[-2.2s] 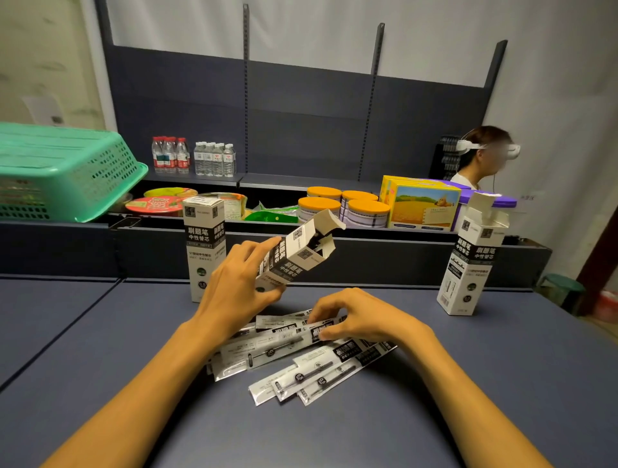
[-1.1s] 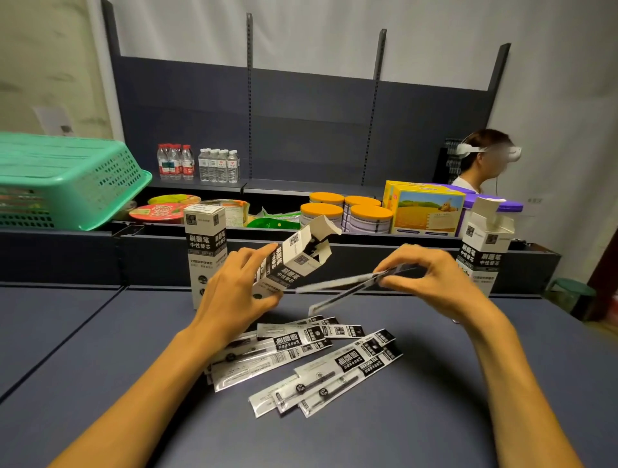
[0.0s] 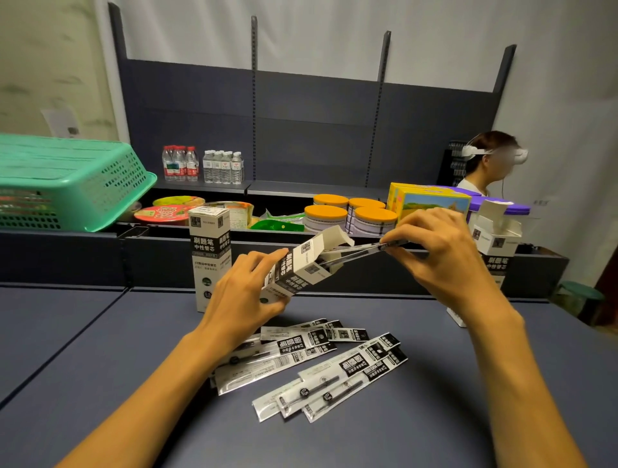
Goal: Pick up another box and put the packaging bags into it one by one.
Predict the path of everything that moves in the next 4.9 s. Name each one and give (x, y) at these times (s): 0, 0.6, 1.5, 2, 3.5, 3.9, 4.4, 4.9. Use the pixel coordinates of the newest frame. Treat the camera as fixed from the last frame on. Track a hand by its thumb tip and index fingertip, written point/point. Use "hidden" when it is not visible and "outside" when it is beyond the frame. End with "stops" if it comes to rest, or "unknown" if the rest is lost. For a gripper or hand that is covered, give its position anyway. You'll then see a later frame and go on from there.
open white and black pen refill box: (300, 266) (307, 270) (308, 273) (310, 275) (302, 265) stops
clear pen refill packets: (353, 252) (342, 260) hidden hidden hidden hidden hidden hidden
clear pen refill packets: (275, 349) (275, 349) (275, 349) (275, 349) (291, 347) (302, 343) (331, 309) (374, 254)
left hand: (285, 302)/(284, 249) (288, 305)/(289, 253) (290, 308)/(295, 254) (290, 308)/(295, 255) (285, 302)/(282, 249) stops
right hand: (389, 249)/(386, 238) (357, 265)/(353, 253) (339, 277)/(332, 265) (336, 280)/(330, 267) (316, 335)/(320, 322) (321, 339)/(321, 328) (350, 308)/(341, 300) (392, 260)/(388, 247)

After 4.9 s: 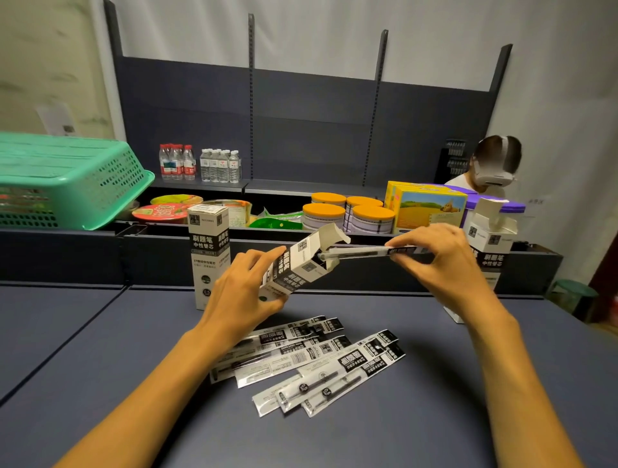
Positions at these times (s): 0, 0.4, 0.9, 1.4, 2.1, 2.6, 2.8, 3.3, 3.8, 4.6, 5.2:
clear pen refill packets: (372, 251) (340, 253) hidden hidden hidden hidden hidden hidden hidden hidden hidden
clear pen refill packets: (270, 337) (270, 337) (270, 337) (270, 337) (270, 337) (270, 337) (270, 337) (270, 337) (270, 337) (287, 339) (289, 325)
right hand: (390, 257)/(386, 245) (355, 252)/(353, 244) (343, 270)/(340, 261) (339, 270)/(334, 258) (346, 265)/(337, 249) (345, 266)/(333, 251) (332, 272)/(324, 263) (339, 265)/(329, 247) (299, 320)/(297, 309) (304, 337)/(302, 330) (309, 329)/(308, 323)

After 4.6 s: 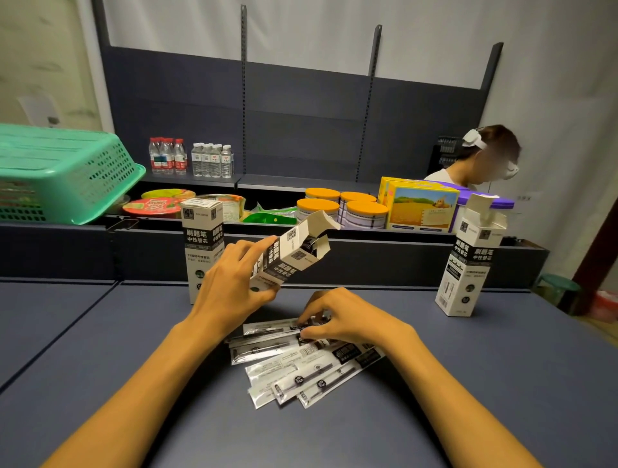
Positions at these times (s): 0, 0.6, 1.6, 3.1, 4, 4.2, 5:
open white and black pen refill box: (291, 252) (291, 252) (290, 253) (298, 262) (295, 261) (305, 263) (304, 263)
clear pen refill packets: (282, 333) (284, 319) (370, 235) (343, 241) (340, 245) (334, 253) (336, 250)
left hand: (276, 289)/(272, 235) (276, 289)/(272, 234) (276, 289)/(272, 236) (279, 296)/(281, 245) (277, 294)/(280, 243) (282, 296)/(289, 245) (283, 296)/(288, 244)
right hand: (299, 331)/(297, 324) (304, 323)/(303, 316) (401, 243)/(395, 231) (372, 238)/(366, 228) (370, 247)/(363, 234) (353, 259)/(343, 246) (342, 255)/(339, 241)

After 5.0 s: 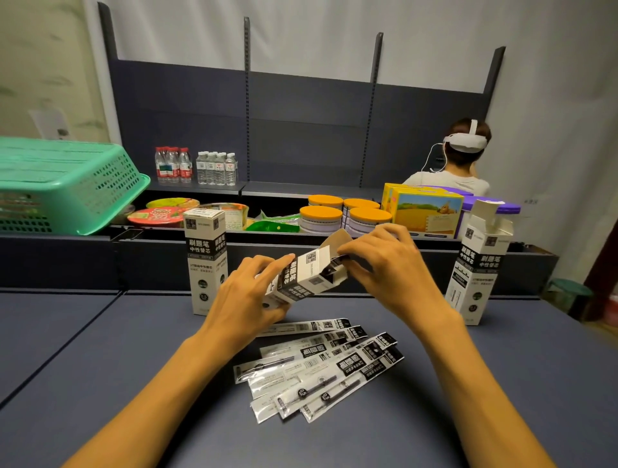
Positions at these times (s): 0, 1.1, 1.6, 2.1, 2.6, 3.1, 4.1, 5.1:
clear pen refill packets: (302, 327) (302, 327) (301, 328) (303, 329) (304, 331) (305, 329) (379, 259) (376, 255)
left hand: (286, 306)/(291, 253) (287, 304)/(287, 252) (286, 303)/(285, 252) (284, 304)/(282, 252) (285, 304)/(284, 252) (285, 305)/(285, 251) (280, 302)/(279, 249) (279, 301)/(278, 249)
right hand: (345, 264)/(342, 250) (327, 312)/(328, 303) (318, 334)/(318, 317) (316, 330)/(318, 319) (315, 329)/(320, 323) (317, 326)/(314, 326) (396, 264)/(387, 255) (404, 255)/(394, 242)

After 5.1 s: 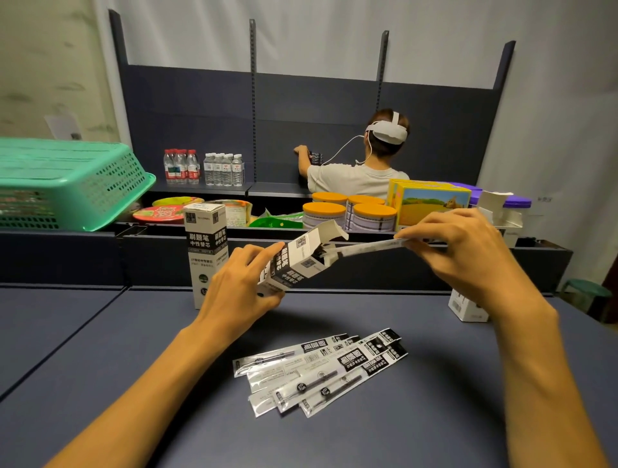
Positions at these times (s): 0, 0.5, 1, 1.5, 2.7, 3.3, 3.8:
open white and black pen refill box: (298, 259) (299, 260) (307, 264) (308, 266) (312, 272) stops
clear pen refill packets: (377, 246) (387, 243) (355, 258) (345, 262) (351, 268) hidden hidden
left hand: (280, 295)/(278, 243) (282, 296)/(280, 242) (286, 301)/(289, 247) (287, 301)/(291, 248) (289, 306)/(296, 249) (290, 306)/(298, 249) (291, 309)/(301, 252)
right hand: (406, 247)/(396, 234) (425, 242)/(414, 231) (377, 256)/(369, 244) (363, 262)/(356, 253) (346, 272)/(338, 261) (337, 274)/(329, 264) (340, 275)/(328, 264)

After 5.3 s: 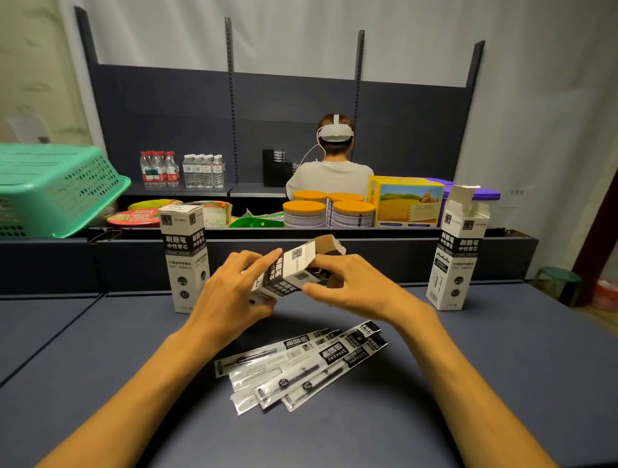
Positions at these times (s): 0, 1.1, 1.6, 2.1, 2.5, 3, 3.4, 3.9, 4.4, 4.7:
open white and black pen refill box: (292, 270) (284, 260) (284, 260) (283, 261) (283, 260) (286, 261) (287, 263) (290, 266) stops
clear pen refill packets: (319, 362) (314, 366) (317, 357) (319, 321) (364, 249) (360, 234) (342, 255) (326, 259) (319, 265) (329, 258)
left hand: (270, 306)/(277, 248) (264, 297)/(265, 241) (265, 298)/(266, 242) (264, 299)/(266, 243) (263, 299)/(264, 243) (265, 299)/(267, 244) (265, 299)/(268, 245) (267, 301)/(272, 246) stops
right hand: (303, 284)/(291, 260) (328, 357)/(322, 340) (330, 350)/(325, 339) (340, 320)/(326, 315) (384, 256)/(375, 243) (388, 240)/(383, 225) (373, 254)/(364, 242) (346, 262)/(335, 251) (324, 272)/(316, 254) (337, 260)/(334, 253)

